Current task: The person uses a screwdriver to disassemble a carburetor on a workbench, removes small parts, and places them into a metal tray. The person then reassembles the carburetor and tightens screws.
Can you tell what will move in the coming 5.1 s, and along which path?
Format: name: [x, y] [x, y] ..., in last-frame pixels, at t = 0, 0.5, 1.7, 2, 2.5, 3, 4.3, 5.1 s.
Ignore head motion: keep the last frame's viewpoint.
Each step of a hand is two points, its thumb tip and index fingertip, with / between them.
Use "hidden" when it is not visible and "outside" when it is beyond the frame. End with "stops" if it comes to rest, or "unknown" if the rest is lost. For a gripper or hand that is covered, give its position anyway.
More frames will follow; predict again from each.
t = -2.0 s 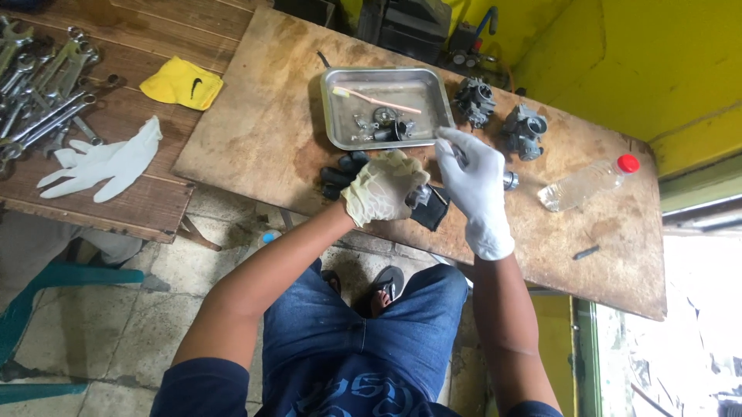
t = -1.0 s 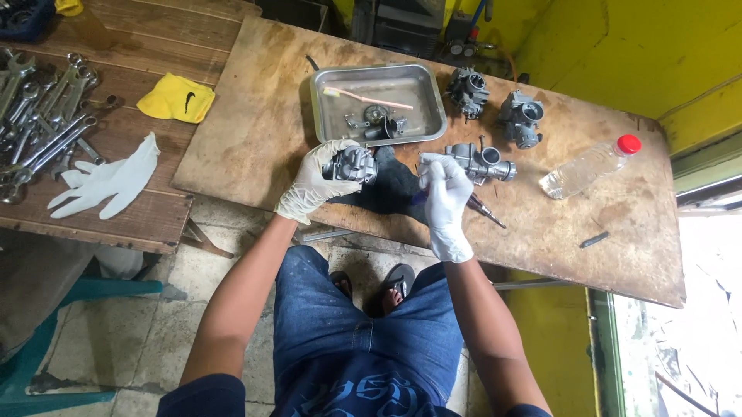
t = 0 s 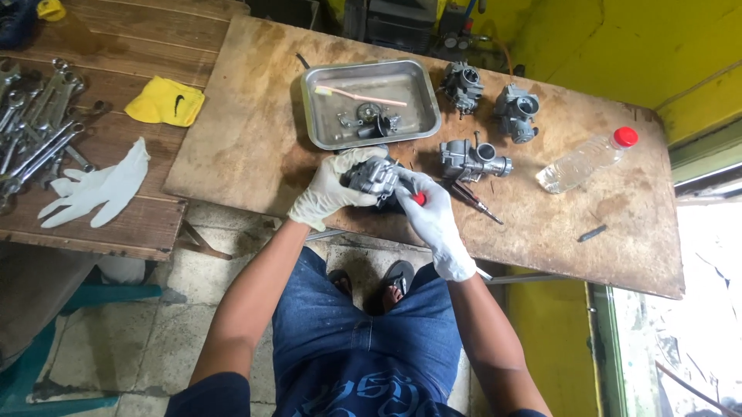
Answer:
grey metal carburetor with tan floats: [371, 178] [387, 185] [395, 188] [396, 187] [394, 184] [390, 185] hidden hidden
purple-handled screwdriver: [420, 199] [410, 224] [453, 224] [465, 215] [463, 216] [466, 226] [496, 203] [477, 166]
screwdriver shaft with red collar: [417, 198] [403, 220] [452, 220] [463, 195] [454, 190] [444, 200] [460, 200] [442, 176]
grey carburetor float bowl cover: [378, 176] [390, 178] [397, 183] [398, 181] [397, 178] [395, 182] hidden hidden
left hand: [385, 209]/[384, 154] [391, 198]/[407, 148] [398, 216]/[420, 168] [395, 217]/[419, 168] [397, 207]/[415, 140] [349, 121]/[386, 117] [414, 212]/[436, 166] [419, 215]/[431, 172]
right hand: [396, 189]/[396, 173] [393, 218]/[408, 187] [437, 209]/[440, 201] [453, 230]/[455, 206] [455, 226]/[464, 199] [454, 232]/[461, 211] [473, 203]/[519, 180] [464, 167]/[508, 141]

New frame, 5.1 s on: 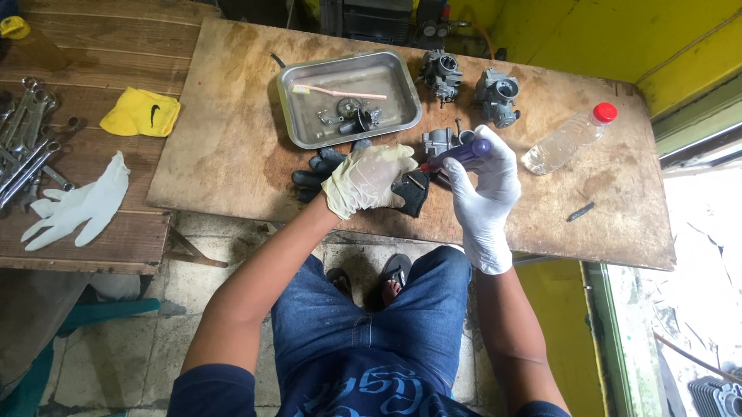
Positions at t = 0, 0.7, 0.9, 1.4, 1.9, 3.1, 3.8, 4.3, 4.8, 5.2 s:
grey metal carburetor with tan floats: hidden hidden hidden hidden hidden [392, 176] [376, 180] [376, 183] stops
purple-handled screwdriver: [457, 155] [427, 149] [411, 150] hidden hidden [414, 152] [430, 150] [424, 157] [423, 143] [427, 144]
left hand: [407, 208]/[415, 165] [430, 195]/[419, 165] [419, 193]/[411, 168] [403, 193]/[404, 165] [399, 195]/[398, 166] [415, 211]/[429, 137] [369, 213]/[380, 128] [381, 221]/[380, 142] [390, 211]/[381, 148] [390, 213]/[381, 152]
right hand: [444, 157]/[485, 128] [417, 145]/[432, 118] [423, 121]/[415, 110] [430, 119]/[412, 125] [410, 122]/[398, 152] [417, 133]/[423, 119] [439, 137]/[445, 113] [425, 143]/[434, 128] [413, 141]/[430, 117] [438, 133]/[430, 117]

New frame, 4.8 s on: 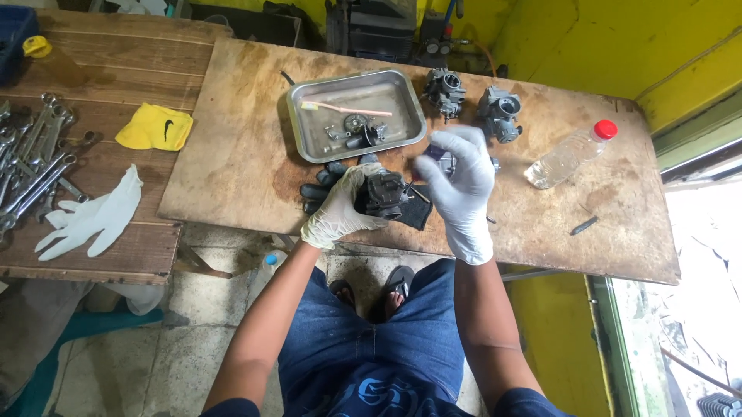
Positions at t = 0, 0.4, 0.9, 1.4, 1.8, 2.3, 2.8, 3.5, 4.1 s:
right hand: [421, 155]/[438, 132] [446, 147]/[439, 132] [444, 147]/[436, 133] [448, 145]/[438, 131] [420, 158]/[437, 143] [438, 146]/[444, 136] [427, 141]/[429, 130] [423, 149]/[433, 132] [429, 151]/[436, 137]

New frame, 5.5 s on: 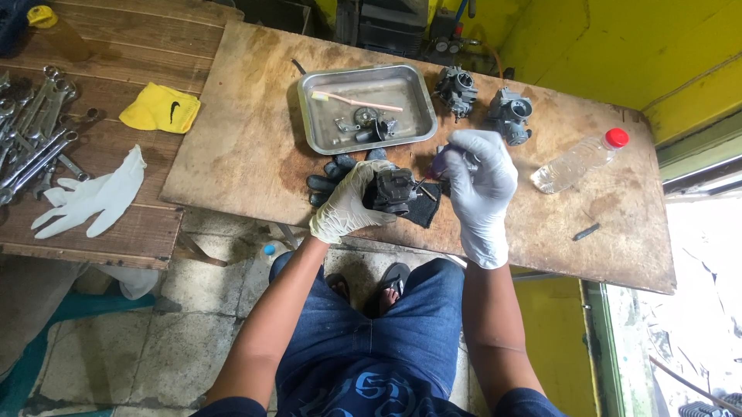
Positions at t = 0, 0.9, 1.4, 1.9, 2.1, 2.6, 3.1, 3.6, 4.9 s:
purple-handled screwdriver: [441, 162] [447, 159] [462, 182] hidden hidden hidden hidden hidden hidden
left hand: [410, 215]/[405, 162] [408, 220]/[402, 164] [399, 222]/[394, 165] [398, 221]/[392, 166] [397, 221]/[392, 166] [398, 215]/[391, 158] [402, 210]/[389, 144] [405, 204]/[396, 161] [403, 220]/[391, 154]
right hand: [447, 149]/[454, 136] [456, 150]/[458, 132] [481, 152]/[470, 143] [418, 194]/[416, 183] [416, 194]/[416, 183] [415, 195]/[415, 186] [415, 196]/[416, 186] [420, 183]/[420, 176] [401, 197]/[406, 168]

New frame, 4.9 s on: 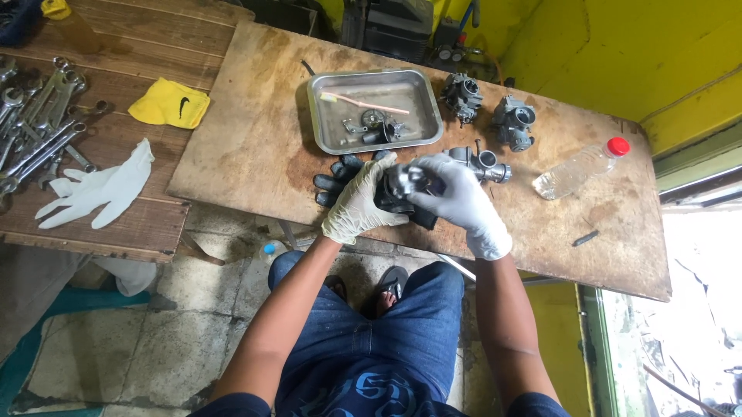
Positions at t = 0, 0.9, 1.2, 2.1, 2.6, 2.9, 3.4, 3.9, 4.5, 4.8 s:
purple-handled screwdriver: hidden hidden hidden hidden hidden [464, 205] [460, 177] [434, 190] [440, 201] [435, 208]
grey carburetor float bowl cover: [406, 178] [439, 165] [431, 165] [423, 161] stops
left hand: [408, 221]/[398, 155] [405, 220]/[394, 151] [404, 220]/[395, 153] [404, 219]/[395, 150] [406, 218]/[394, 150] [404, 219]/[395, 150] [404, 218]/[396, 152] [405, 218]/[397, 151] [406, 217]/[394, 151] [397, 200]/[378, 134]
right hand: [408, 197]/[414, 169] [432, 165]/[446, 158] [424, 169]/[441, 160] [432, 162]/[436, 159] [497, 162]/[485, 156] [478, 170]/[469, 170] [447, 186]/[452, 174] [428, 206]/[434, 180] [436, 216]/[443, 189] [443, 229]/[442, 203]

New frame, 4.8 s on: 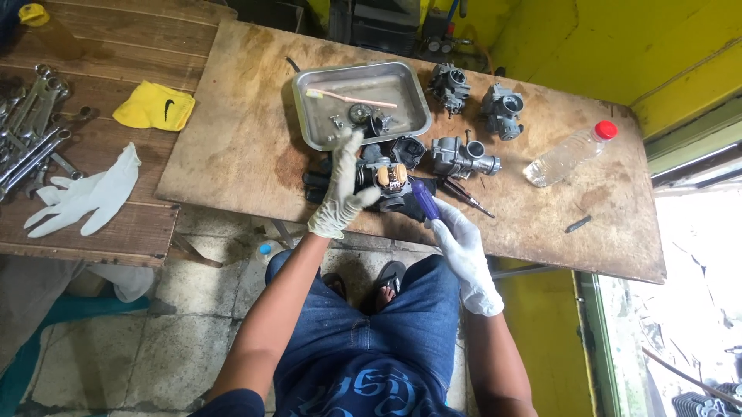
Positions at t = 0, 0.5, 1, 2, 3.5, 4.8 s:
purple-handled screwdriver: [424, 200] [375, 267] [368, 296] [320, 261] [359, 241] [371, 254]
screwdriver shaft with red collar: hidden hidden [384, 317] [406, 282] [386, 253] [389, 266]
left hand: [384, 194]/[364, 128] [406, 271]/[399, 271] [386, 274]/[380, 293] [284, 220]/[294, 251] [322, 198]/[329, 229] [342, 204]/[341, 237]
right hand: [433, 221]/[431, 195] [385, 286]/[377, 298] [385, 306]/[367, 324] [404, 289]/[396, 283] [372, 258]/[382, 246] [394, 274]/[392, 254]

